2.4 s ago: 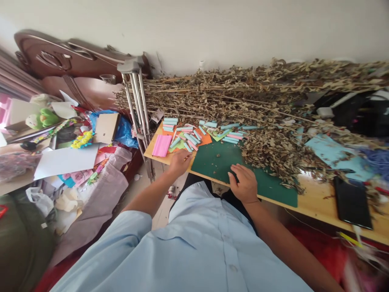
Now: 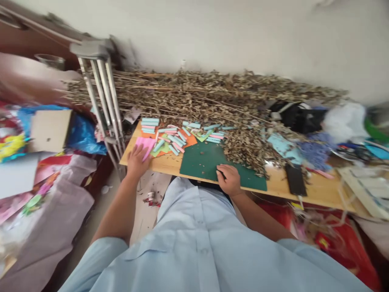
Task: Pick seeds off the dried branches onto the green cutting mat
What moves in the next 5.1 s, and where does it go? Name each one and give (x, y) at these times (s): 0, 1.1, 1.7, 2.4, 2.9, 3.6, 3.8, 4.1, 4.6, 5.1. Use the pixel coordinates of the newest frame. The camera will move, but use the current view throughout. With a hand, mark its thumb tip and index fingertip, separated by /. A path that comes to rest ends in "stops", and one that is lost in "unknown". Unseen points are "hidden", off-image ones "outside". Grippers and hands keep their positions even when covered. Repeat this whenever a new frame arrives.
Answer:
long dried leafy branch: hidden hidden hidden hidden hidden outside (230, 10) hidden hidden hidden
left hand: (151, 156)/(148, 149) (230, 156)/(234, 146) (223, 160)/(227, 157) (186, 111)/(187, 112) (177, 100)/(178, 102) (165, 65)/(167, 65) (170, 73)/(171, 74) (181, 98)/(182, 98) (186, 106)/(186, 100) (201, 122)/(199, 125)
right hand: (218, 172)/(216, 169) (229, 170)/(225, 169) (240, 163)/(242, 154) (235, 164)/(239, 156) (234, 163)/(236, 157) stops

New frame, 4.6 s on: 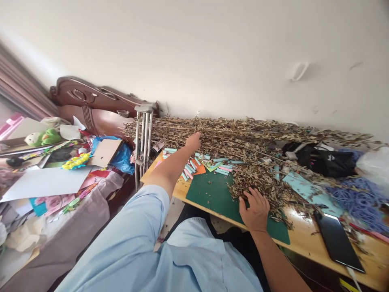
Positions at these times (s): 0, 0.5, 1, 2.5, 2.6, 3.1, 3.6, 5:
left hand: (200, 140)/(201, 137) (211, 154)/(209, 156) (238, 203)/(236, 189) (208, 176)/(213, 175) (204, 178)/(209, 176) (212, 213)/(211, 194) (226, 242)/(232, 221) (200, 204)/(204, 203)
right hand: (242, 198)/(244, 193) (242, 198)/(243, 193) (244, 198)/(245, 192) (251, 197)/(249, 195) (250, 197)/(249, 195) (250, 198)/(248, 195) (249, 198)/(247, 196) (261, 233)/(256, 225)

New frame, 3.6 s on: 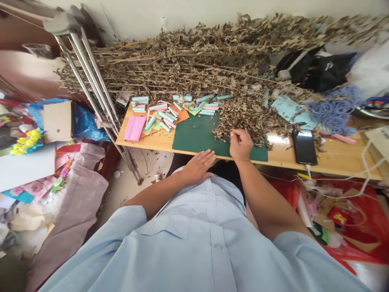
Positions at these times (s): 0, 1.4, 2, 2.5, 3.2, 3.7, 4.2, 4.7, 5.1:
left hand: (213, 175)/(218, 158) (186, 151)/(190, 150) (185, 152)/(190, 147) (187, 152)/(189, 145) (186, 152)/(190, 148) (185, 155)/(189, 150) (185, 153)/(189, 150) (194, 159)/(195, 147) (207, 164)/(208, 164)
right hand: (233, 133)/(231, 132) (243, 160)/(239, 155) (244, 160)/(240, 151) (245, 158)/(242, 152) (244, 161)/(240, 154) (243, 168)/(240, 157) (244, 168)/(242, 156) (228, 167)/(232, 153) (224, 163)/(218, 157)

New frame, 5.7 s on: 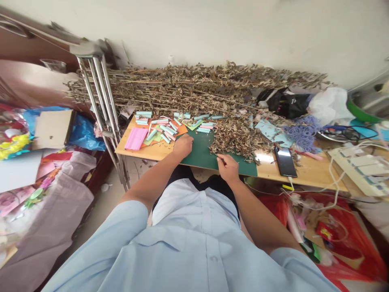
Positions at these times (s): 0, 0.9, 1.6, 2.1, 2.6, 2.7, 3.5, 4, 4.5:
left hand: (192, 141)/(193, 143) (191, 139)/(193, 141) (200, 165)/(203, 168) (195, 139)/(198, 139) (192, 137)/(195, 137) (191, 139)/(195, 139) (204, 140)/(207, 139) (189, 124)/(196, 123) (192, 116)/(194, 114)

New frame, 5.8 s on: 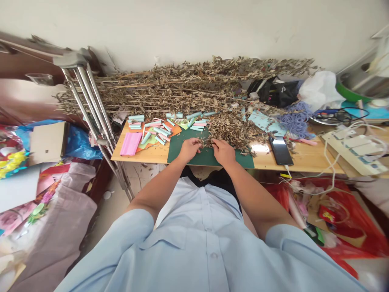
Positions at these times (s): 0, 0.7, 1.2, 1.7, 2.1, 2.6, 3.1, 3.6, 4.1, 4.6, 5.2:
small dried sprig: (206, 143) (204, 144) (209, 149) (211, 150) (207, 148) (205, 146) (205, 144) (205, 144) (205, 145) stops
left hand: (201, 145)/(202, 145) (203, 147)/(203, 138) (210, 153)/(211, 152) (208, 155)/(209, 156) (207, 151)/(208, 154) (203, 146)/(205, 147) (202, 148)/(205, 141) stops
right hand: (214, 145)/(212, 140) (210, 152)/(209, 154) (212, 153)/(210, 152) (215, 154)/(213, 155) (224, 156)/(223, 158) (216, 166)/(212, 165) (207, 149)/(206, 140) (206, 147)/(205, 146) (207, 145)/(207, 146) (204, 149)/(205, 146) (209, 163)/(207, 160)

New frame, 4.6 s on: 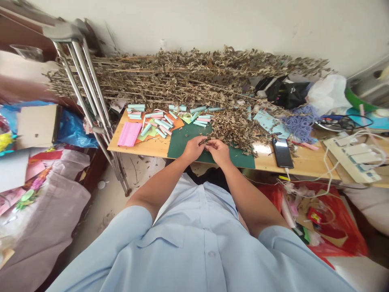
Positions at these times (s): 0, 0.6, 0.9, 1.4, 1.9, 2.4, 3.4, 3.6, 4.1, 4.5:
right hand: (206, 145)/(207, 143) (210, 161)/(208, 157) (209, 162)/(207, 160) (205, 142)/(206, 144) (205, 143)/(205, 143) (206, 142)/(207, 141) (206, 144)/(202, 144) (205, 144)/(203, 140) (206, 145)/(205, 146) (206, 145)/(204, 145)

